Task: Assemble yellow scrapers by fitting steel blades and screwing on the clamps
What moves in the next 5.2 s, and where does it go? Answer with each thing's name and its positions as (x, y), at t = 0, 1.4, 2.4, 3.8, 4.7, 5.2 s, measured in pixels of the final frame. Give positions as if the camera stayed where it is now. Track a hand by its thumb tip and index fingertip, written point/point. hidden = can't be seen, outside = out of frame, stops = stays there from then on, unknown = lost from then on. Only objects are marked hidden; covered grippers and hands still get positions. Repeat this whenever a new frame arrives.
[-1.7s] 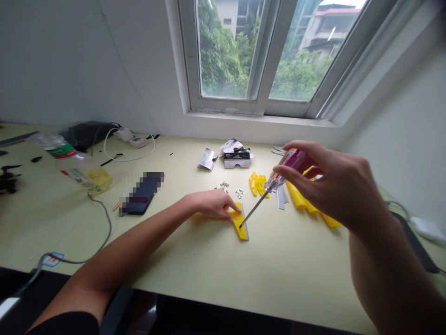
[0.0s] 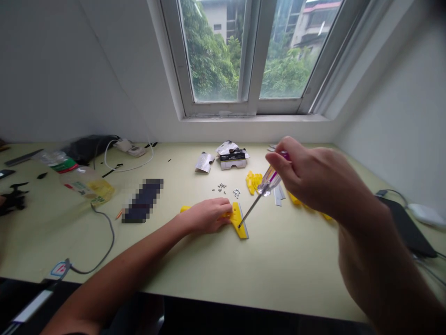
purple-handled screwdriver: (265, 187) (262, 191) hidden (262, 205) (263, 204) (264, 200)
yellow scraper handle: (232, 216) (230, 217) (230, 205) (233, 220) stops
steel scraper blade: (245, 221) (243, 221) (246, 208) (246, 224) stops
left hand: (229, 221)/(230, 218) (228, 222)/(229, 219) (228, 210)/(232, 204) (233, 226)/(240, 224) stops
right hand: (271, 159)/(274, 159) (260, 175)/(268, 160) (246, 195)/(247, 191) (289, 150)/(290, 164) (287, 146)/(288, 160) (293, 140)/(289, 157)

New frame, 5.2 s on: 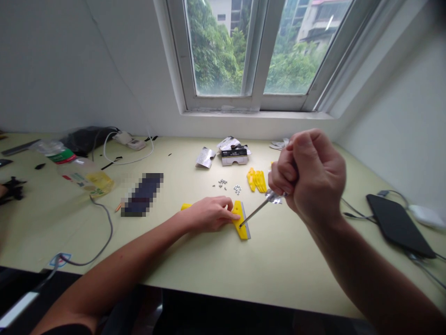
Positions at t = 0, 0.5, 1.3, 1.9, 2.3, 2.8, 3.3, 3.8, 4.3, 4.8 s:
purple-handled screwdriver: (269, 197) (264, 215) (273, 192) (275, 192) (256, 183) (264, 194) (275, 185) (296, 167) (297, 155) (289, 150)
small screw: hidden hidden (238, 228) (238, 228) (240, 226) (244, 227) (250, 228) (251, 217) (240, 196) (232, 186)
left hand: (232, 222)/(240, 220) (233, 223)/(241, 221) (232, 222)/(240, 221) (232, 223)/(240, 221) (232, 222)/(240, 220) (232, 222)/(241, 220) (232, 222)/(243, 220) (228, 218)/(239, 216) (241, 204)/(243, 197) (234, 195)/(237, 188)
right hand: (304, 135)/(298, 153) (293, 172)/(285, 179) (287, 167)/(282, 163) (281, 178)/(279, 157) (256, 171)/(262, 175) (264, 177)/(272, 175) (277, 171)/(275, 153) (309, 145)/(309, 128) (320, 130)/(316, 112) (311, 131)/(305, 112)

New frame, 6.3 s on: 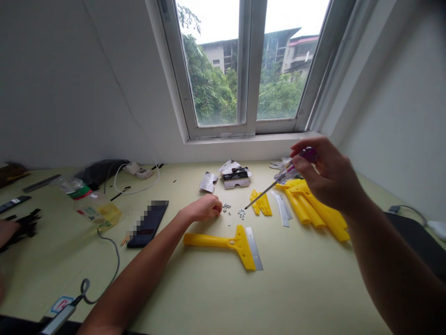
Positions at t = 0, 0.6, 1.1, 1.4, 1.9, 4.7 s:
purple-handled screwdriver: (282, 176) (285, 176) (284, 174) (288, 173) (322, 172) (338, 265)
left hand: (219, 213)/(220, 215) (228, 210)/(231, 215) (218, 231)/(235, 229) (225, 223)/(242, 216) (228, 245)/(233, 239) (254, 270)/(255, 222)
right hand: (296, 161)/(294, 150) (295, 162)/(293, 150) (299, 160)/(298, 148) (303, 159)/(300, 147) (273, 190)/(266, 172) (304, 269)/(308, 264)

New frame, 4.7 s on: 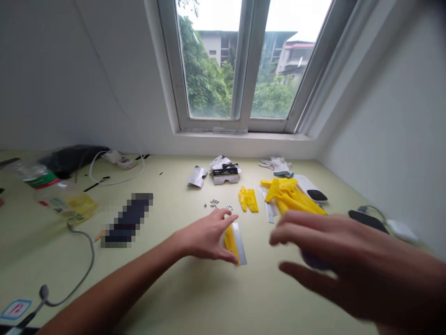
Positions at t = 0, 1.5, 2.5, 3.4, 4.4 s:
purple-handled screwdriver: (314, 259) hidden (314, 236) (314, 236) hidden
steel scraper blade: (240, 244) (240, 244) (241, 249) (249, 254) (272, 262)
yellow clamp plate: (231, 242) (222, 195) (205, 194) (226, 194) (283, 216)
left hand: (236, 266)/(240, 219) (219, 193)/(218, 200) (200, 198)/(204, 198) (221, 197)/(223, 199) outside/(284, 291)
right hand: (286, 266)/(290, 262) (247, 227)/(242, 218) (228, 245)/(235, 232) (251, 269)/(240, 239) (274, 216)/(279, 218)

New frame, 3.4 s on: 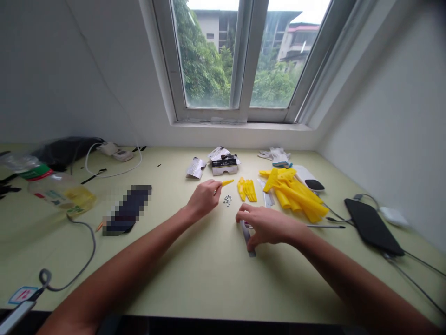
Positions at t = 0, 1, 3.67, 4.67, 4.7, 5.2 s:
purple-handled screwdriver: (322, 226) hidden (185, 224) (168, 216) (167, 215) (165, 206)
steel scraper blade: (248, 239) (270, 247) hidden hidden hidden hidden
yellow clamp plate: (226, 183) (282, 205) hidden hidden hidden hidden
yellow scraper handle: hidden hidden (323, 200) (300, 194) (299, 194) (280, 197)
left hand: (221, 186)/(223, 189) (277, 321)/(281, 272) (147, 155)/(156, 153) (180, 206)/(176, 200) (179, 207)/(177, 200) (205, 191)/(207, 189)
right hand: (250, 253)/(239, 226) (273, 204)/(278, 206) (159, 310)/(166, 293) (297, 186)/(303, 186) (298, 188)/(303, 188) (282, 178)/(270, 178)

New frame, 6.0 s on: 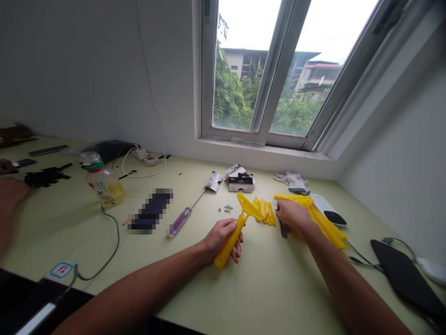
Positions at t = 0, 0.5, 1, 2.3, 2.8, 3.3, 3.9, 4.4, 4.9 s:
yellow scraper handle: (236, 233) (241, 231) (255, 237) (259, 246) (263, 255) (251, 254) (235, 246) (234, 247) (231, 248)
steel scraper blade: (283, 226) (276, 220) (265, 213) (258, 214) (254, 220) (245, 227) (236, 219) stops
yellow clamp plate: hidden hidden hidden hidden hidden hidden (267, 209) (265, 192) (246, 208)
left hand: (239, 221)/(243, 227) (239, 222)/(243, 228) (244, 231)/(247, 236) (247, 238)/(249, 240) (252, 251)/(253, 233) (242, 225)/(243, 227) (236, 217)/(233, 225) stops

